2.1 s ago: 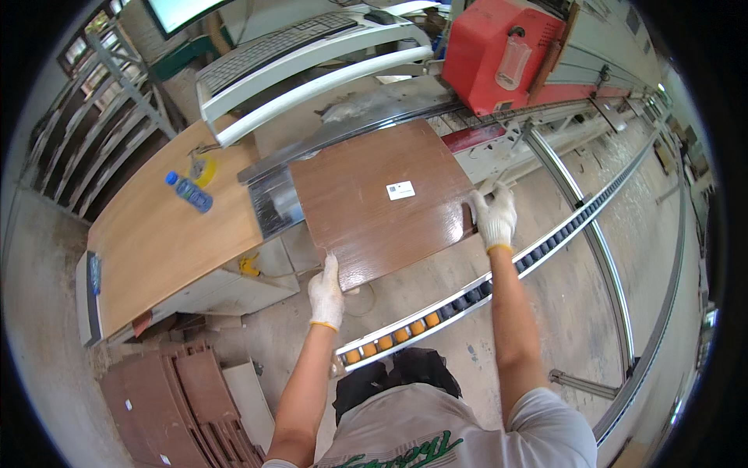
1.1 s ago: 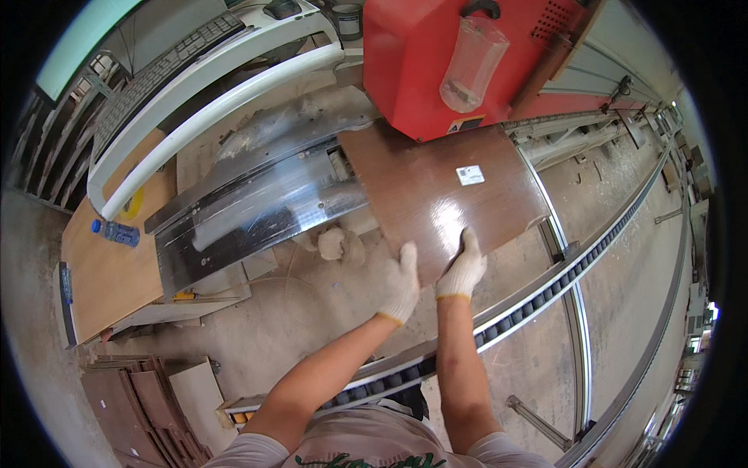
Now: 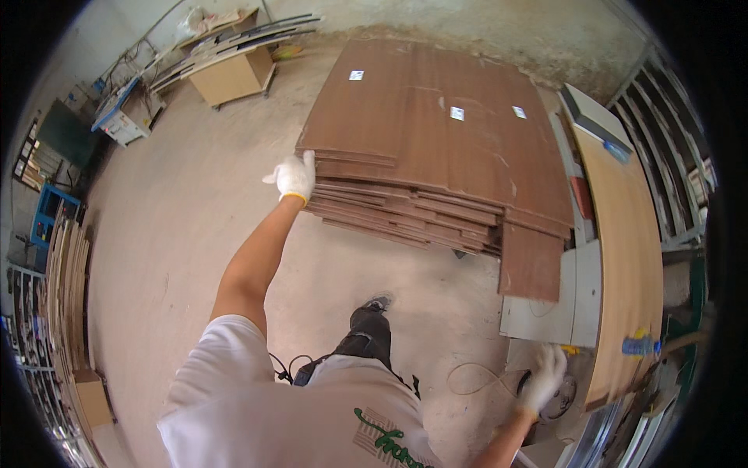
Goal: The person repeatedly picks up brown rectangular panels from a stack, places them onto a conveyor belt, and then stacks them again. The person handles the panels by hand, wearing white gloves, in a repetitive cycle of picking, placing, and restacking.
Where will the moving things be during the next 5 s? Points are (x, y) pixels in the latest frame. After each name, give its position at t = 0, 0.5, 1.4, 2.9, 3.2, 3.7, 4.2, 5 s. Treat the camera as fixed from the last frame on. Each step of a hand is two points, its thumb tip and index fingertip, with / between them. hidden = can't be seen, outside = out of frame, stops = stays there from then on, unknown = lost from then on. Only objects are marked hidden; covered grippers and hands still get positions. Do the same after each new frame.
long brown panel with white label: (356, 94) (362, 75) (578, 446) hidden hidden outside hidden hidden
long brown panel with white label: hidden hidden hidden hidden hidden hidden (498, 204) (442, 99)
left hand: (316, 152)/(305, 168) (322, 148)/(315, 153) (470, 210)/(475, 213) (550, 466)/(548, 456) outside outside (493, 360)/(465, 355) (373, 163)/(375, 183)
right hand: (549, 355)/(552, 346) (403, 150)/(419, 152) outside/(519, 466) outside outside outside outside (423, 234)/(424, 225)

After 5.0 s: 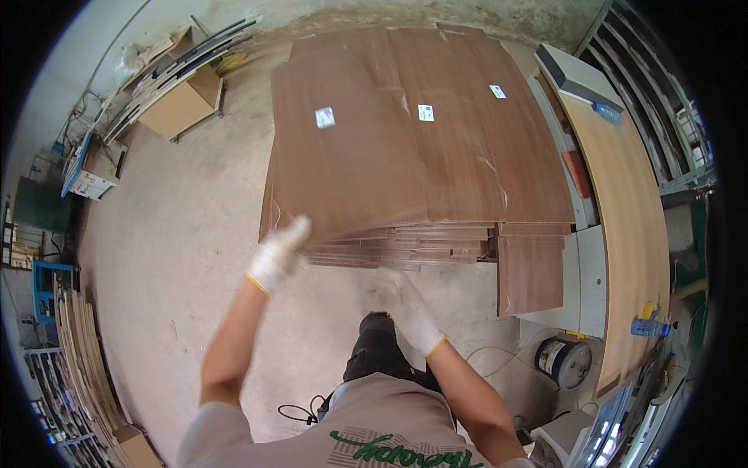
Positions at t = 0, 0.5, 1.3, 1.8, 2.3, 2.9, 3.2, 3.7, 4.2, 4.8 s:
long brown panel with white label: (345, 146) (554, 363) (594, 439) (588, 466) outside outside outside hidden hidden hidden
squarish brown panel with white label: hidden (304, 178) (304, 178) (304, 178) (304, 178) (304, 178) (304, 178) (304, 178) (359, 158) (471, 263)
left hand: (303, 222)/(316, 236) (318, 214)/(324, 197) (598, 358)/(586, 355) (596, 398)/(584, 385) (591, 419)/(580, 408) (579, 454)/(569, 447) (591, 419)/(579, 414) (485, 347)/(459, 349) (298, 204)/(302, 220) (361, 252)/(368, 250)
right hand: (381, 293)/(382, 274) (538, 405)/(534, 394) outside (574, 458)/(563, 460) outside outside outside (579, 467)/(576, 461) (477, 260)/(487, 244) (496, 326)/(493, 316)

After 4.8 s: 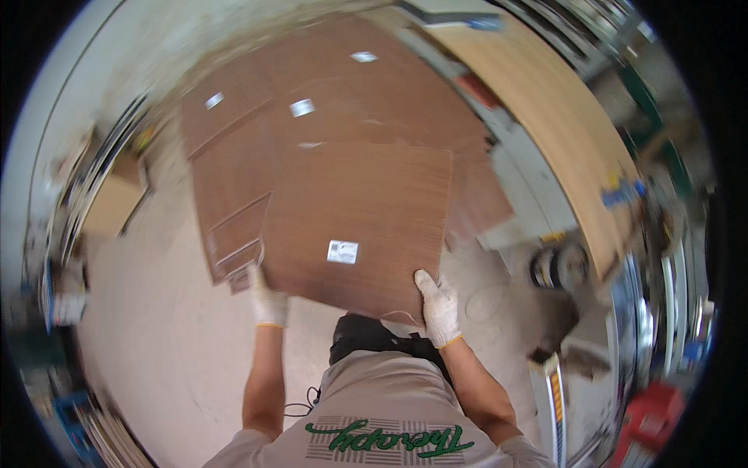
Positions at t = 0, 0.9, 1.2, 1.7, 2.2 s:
squarish brown panel with white label: (356, 228) (624, 381) (626, 391) (626, 418) (608, 432)
left hand: (270, 262)/(283, 258) (594, 346)/(575, 351) (593, 367)/(573, 367) (589, 410)/(577, 408) (594, 378)/(589, 373)
right hand: (419, 274)/(417, 266) (587, 421)/(576, 426) (586, 393)/(576, 399) (591, 428)/(591, 424) (585, 432)/(583, 429)

